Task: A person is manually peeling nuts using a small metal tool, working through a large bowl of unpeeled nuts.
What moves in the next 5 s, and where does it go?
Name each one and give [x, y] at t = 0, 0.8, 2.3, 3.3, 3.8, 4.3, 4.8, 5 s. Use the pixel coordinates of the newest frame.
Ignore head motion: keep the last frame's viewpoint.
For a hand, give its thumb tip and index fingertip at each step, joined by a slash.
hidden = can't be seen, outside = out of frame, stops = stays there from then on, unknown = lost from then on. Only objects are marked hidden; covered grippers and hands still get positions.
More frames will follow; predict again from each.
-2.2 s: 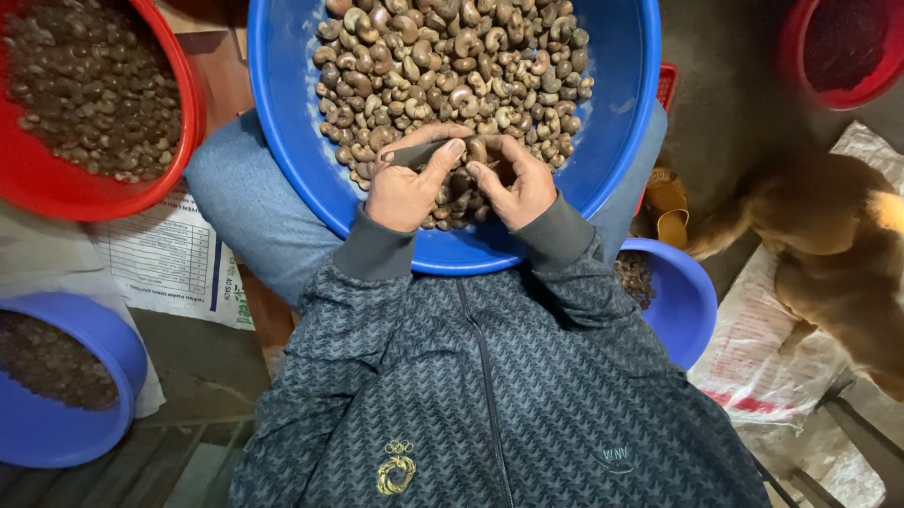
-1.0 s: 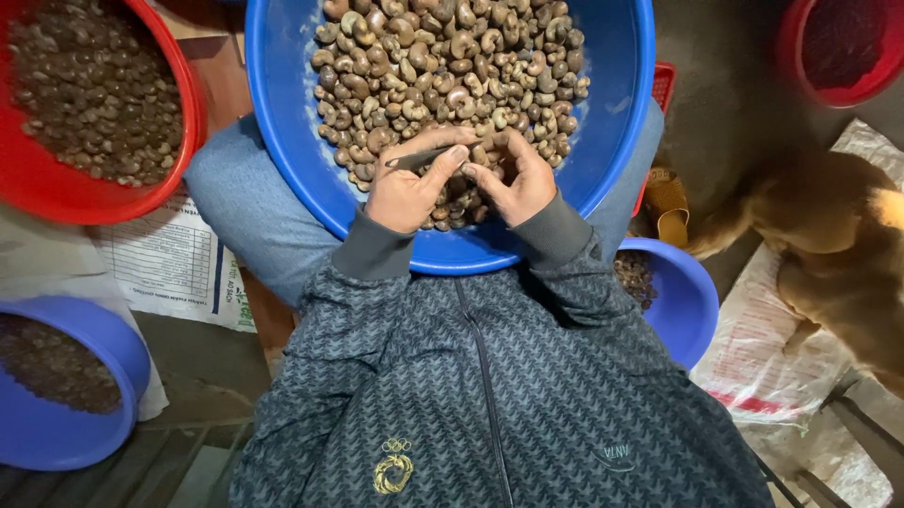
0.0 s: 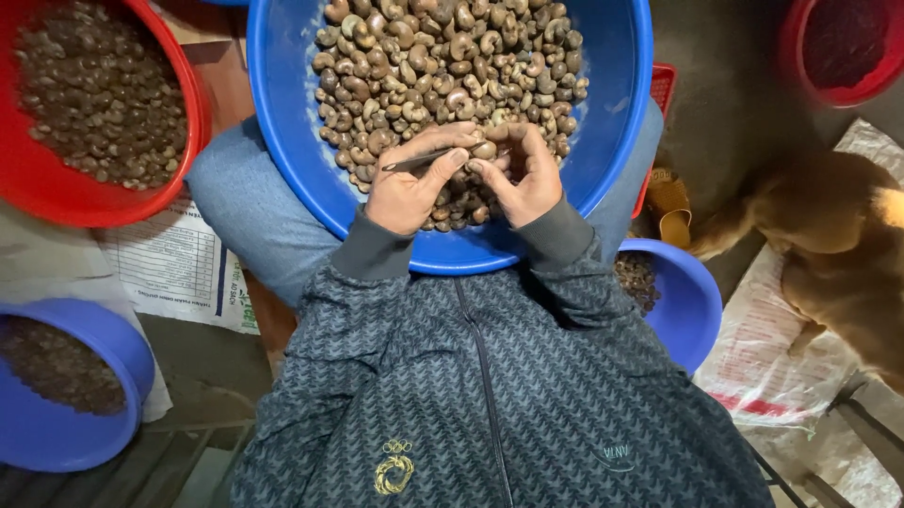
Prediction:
small metal peeling blade: [420, 159] [398, 146] [395, 142] [397, 147] [413, 155] [413, 156] [409, 154] [404, 153]
light brown cashew nut: [483, 148] [513, 127] hidden hidden hidden hidden hidden hidden
dark grey-brown cashew nut: hidden hidden hidden [492, 121] [480, 133] stops
left hand: [465, 148]/[474, 137] [428, 131]/[439, 127] [419, 130]/[433, 113] [426, 141]/[436, 118] [452, 146]/[462, 128] [451, 142]/[461, 127] [451, 143]/[459, 129] [444, 138]/[454, 127]
right hand: [475, 162]/[494, 134] [502, 140]/[526, 118] [668, 152]/[675, 143] [493, 137]/[502, 110] [481, 144]/[489, 120] stops

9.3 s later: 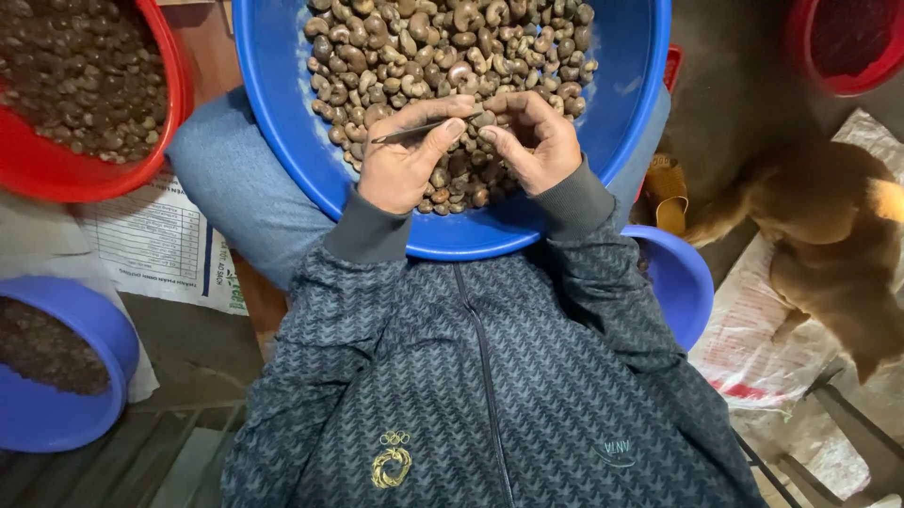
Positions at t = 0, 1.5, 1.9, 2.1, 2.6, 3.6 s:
small metal peeling blade: [417, 130] [424, 132] [434, 136] [432, 135] [425, 132] [408, 127]

